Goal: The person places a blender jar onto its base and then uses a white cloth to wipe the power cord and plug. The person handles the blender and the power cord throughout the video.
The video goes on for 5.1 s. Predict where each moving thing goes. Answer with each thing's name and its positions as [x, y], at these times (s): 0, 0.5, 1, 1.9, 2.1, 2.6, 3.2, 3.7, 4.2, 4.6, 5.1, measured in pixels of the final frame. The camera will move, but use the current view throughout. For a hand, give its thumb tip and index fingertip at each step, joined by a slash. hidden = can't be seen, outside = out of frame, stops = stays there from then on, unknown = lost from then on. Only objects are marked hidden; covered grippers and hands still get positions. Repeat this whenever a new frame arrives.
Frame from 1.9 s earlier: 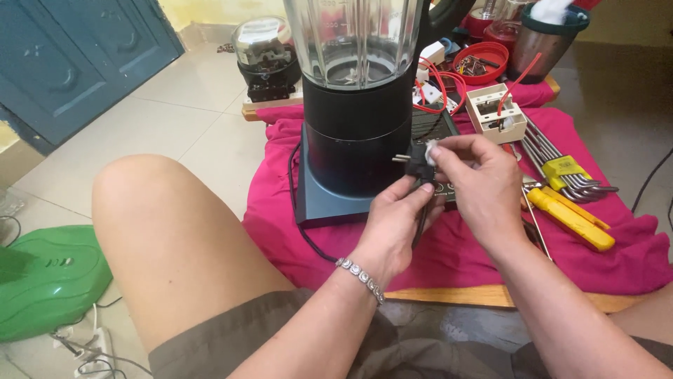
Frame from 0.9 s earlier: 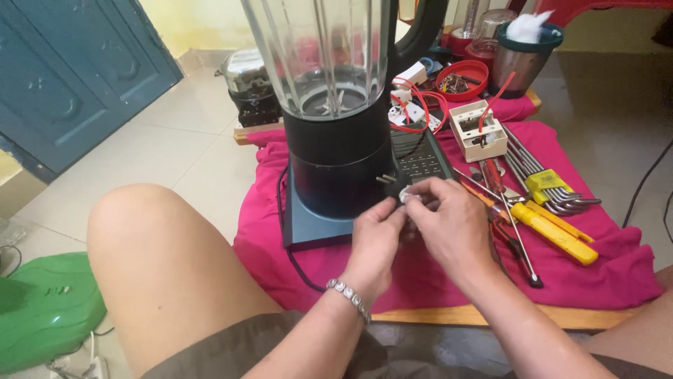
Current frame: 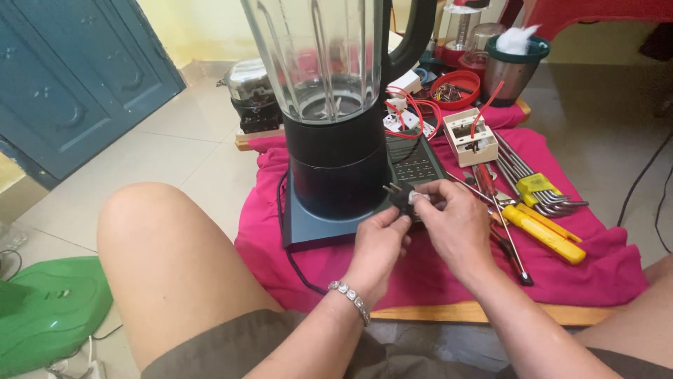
black power plug with cord: [401, 197] [400, 205] [403, 205] [403, 208] [393, 206] [396, 206] [389, 205] [392, 205] [402, 207] [395, 197] [395, 203]
small white cloth wad: [414, 197] [412, 202] [417, 198] [417, 198] [400, 211] [409, 206] [397, 209] [404, 205] [414, 197] [415, 186] [398, 191]
left hand: [409, 216]/[401, 209] [405, 225]/[400, 218] [407, 225]/[399, 220] [409, 228]/[401, 223] [400, 224]/[399, 219] [402, 225]/[398, 220] [397, 221]/[393, 217] [399, 222]/[398, 217] [405, 226]/[400, 222] [396, 212]/[394, 211] [398, 218]/[393, 217]
right hand: [417, 203]/[417, 196] [415, 208]/[416, 203] [420, 205]/[422, 200] [420, 206]/[421, 203] [401, 218]/[403, 214] [415, 209]/[415, 207] [400, 216]/[402, 211] [407, 210]/[410, 208] [419, 202]/[421, 199] [422, 195]/[424, 189] [406, 196]/[407, 191]

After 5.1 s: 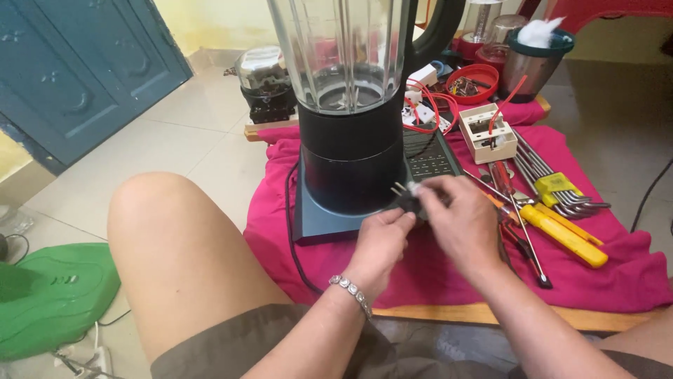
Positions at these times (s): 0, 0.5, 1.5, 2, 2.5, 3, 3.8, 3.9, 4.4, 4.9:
black power plug with cord: [408, 201] [406, 200] [409, 190] [391, 190] [398, 195] [389, 196] [392, 194] [392, 193] [393, 192] [406, 174]
small white cloth wad: [413, 188] [409, 186] [414, 172] [405, 184] [411, 189] [397, 201] [402, 204] [402, 202] [400, 207] [416, 182]
left hand: [411, 216]/[406, 215] [414, 218]/[411, 212] [415, 199]/[415, 195] [384, 183]/[399, 207] [386, 184]/[401, 210] [374, 182]/[391, 206] [381, 178]/[401, 204] [381, 182]/[399, 205] [390, 187]/[389, 190] [411, 182]/[412, 184]
right hand: [421, 194]/[422, 189] [417, 195]/[414, 187] [422, 178]/[417, 170] [409, 195]/[405, 185] [418, 192]/[414, 183] [400, 208]/[397, 202] [401, 204]/[398, 201] [397, 204]/[395, 196] [402, 209]/[404, 199] [418, 184]/[426, 181]

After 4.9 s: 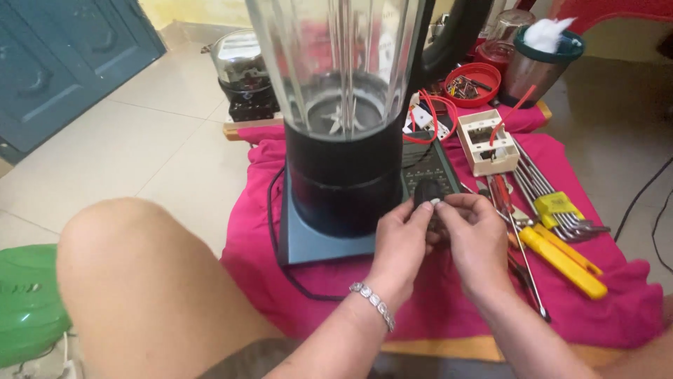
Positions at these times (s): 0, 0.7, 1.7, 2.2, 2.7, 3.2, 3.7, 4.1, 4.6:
black power plug with cord: [426, 193] [432, 180] [439, 182] [438, 188] [437, 192] [436, 199] [441, 200] [449, 202] [453, 210]
small white cloth wad: [435, 202] [442, 190] [445, 197] [443, 203] [441, 203] [441, 216] [459, 212] [461, 215] [468, 217]
left hand: [433, 204]/[430, 203] [431, 190]/[428, 180] [433, 191]/[434, 185] [426, 194]/[445, 201] [430, 197]/[444, 204] [425, 200]/[443, 217] [436, 205]/[430, 202] [438, 208]/[445, 209] [440, 209]/[455, 213]
right hand: [438, 206]/[446, 200] [452, 194]/[458, 186] [450, 211]/[451, 201] [452, 216]/[454, 208] [446, 218]/[446, 211] [444, 229]/[442, 223] [467, 217]/[468, 207] [462, 212]/[462, 208] [467, 215]/[468, 216]

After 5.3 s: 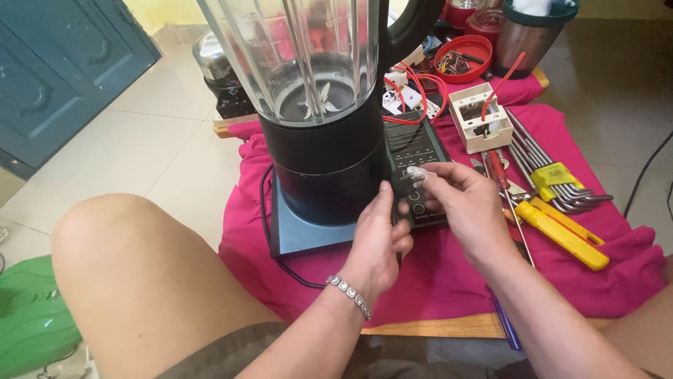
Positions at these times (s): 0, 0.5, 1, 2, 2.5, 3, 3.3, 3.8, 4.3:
black power plug with cord: [401, 185] [389, 189] [389, 188] [409, 205] [409, 204] [408, 197] [414, 202] [415, 207] [417, 210]
small white cloth wad: [416, 175] [394, 186] [396, 188] [415, 192] [421, 194] [462, 156] [449, 159] [437, 164] [426, 169]
left hand: [381, 179]/[395, 195] [375, 179]/[391, 198] [372, 182]/[389, 199] [392, 190]/[406, 210] [392, 191]/[403, 211] [386, 189]/[403, 204] [395, 187]/[408, 207] [437, 204]/[422, 197] [449, 213]/[423, 200]
right hand: [421, 176]/[422, 169] [395, 193]/[393, 187] [399, 194]/[401, 187] [425, 195]/[420, 184] [430, 200]/[426, 189] [469, 162]/[455, 161] [456, 163]/[452, 159] [445, 158]/[438, 154] [436, 163]/[430, 160]

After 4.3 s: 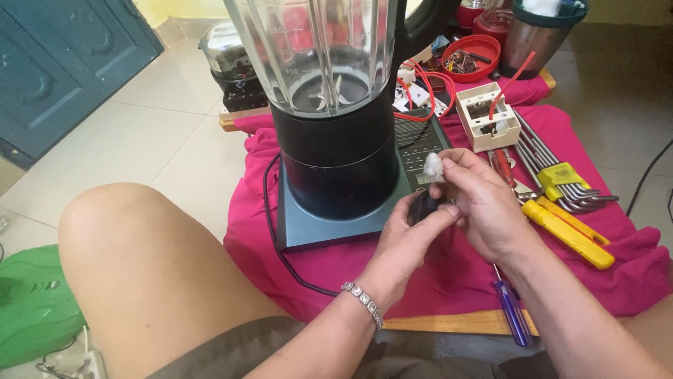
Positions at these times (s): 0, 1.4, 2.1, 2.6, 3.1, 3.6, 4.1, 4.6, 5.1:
black power plug with cord: [423, 206] [418, 193] [418, 190] [423, 195] [421, 195] [418, 196] [420, 194] [433, 210] [437, 211]
small white cloth wad: [433, 165] [423, 176] [428, 176] [440, 178] [435, 180] [438, 187] [444, 185] [427, 187] [431, 187]
left hand: [457, 209]/[428, 197] [419, 199]/[418, 192] [423, 207]/[412, 175] [428, 209]/[418, 180] [424, 209]/[416, 182] [418, 209]/[411, 185] [417, 208]/[412, 180] [427, 222]/[424, 198] [430, 225]/[426, 202]
right hand: [444, 159]/[438, 156] [430, 176]/[432, 167] [439, 179]/[438, 180] [444, 177]/[442, 189] [443, 179]/[440, 176] [441, 184]/[435, 190] [444, 183]/[444, 184] [434, 187]/[432, 187] [440, 184]/[435, 182]

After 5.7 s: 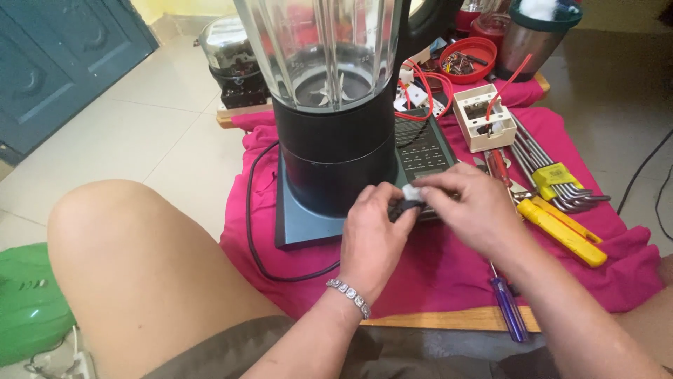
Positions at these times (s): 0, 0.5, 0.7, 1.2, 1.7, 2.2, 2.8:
black power plug with cord: [412, 208] [417, 202] [419, 201] [412, 201] [410, 198] [407, 200] [406, 187]
small white cloth wad: [412, 193] [415, 187] [402, 194] [399, 194] [412, 182] [406, 187] [413, 182]
left hand: [413, 213]/[402, 200] [414, 213]/[409, 194] [408, 211]/[405, 195] [404, 208]/[399, 190] [404, 208]/[399, 190] [405, 208]/[397, 189] [398, 202]/[403, 189]
right hand: [424, 195]/[418, 186] [427, 190]/[425, 183] [410, 205]/[409, 197] [412, 201]/[408, 193] [424, 184]/[419, 175] [417, 194]/[413, 184] [424, 190]/[424, 181]

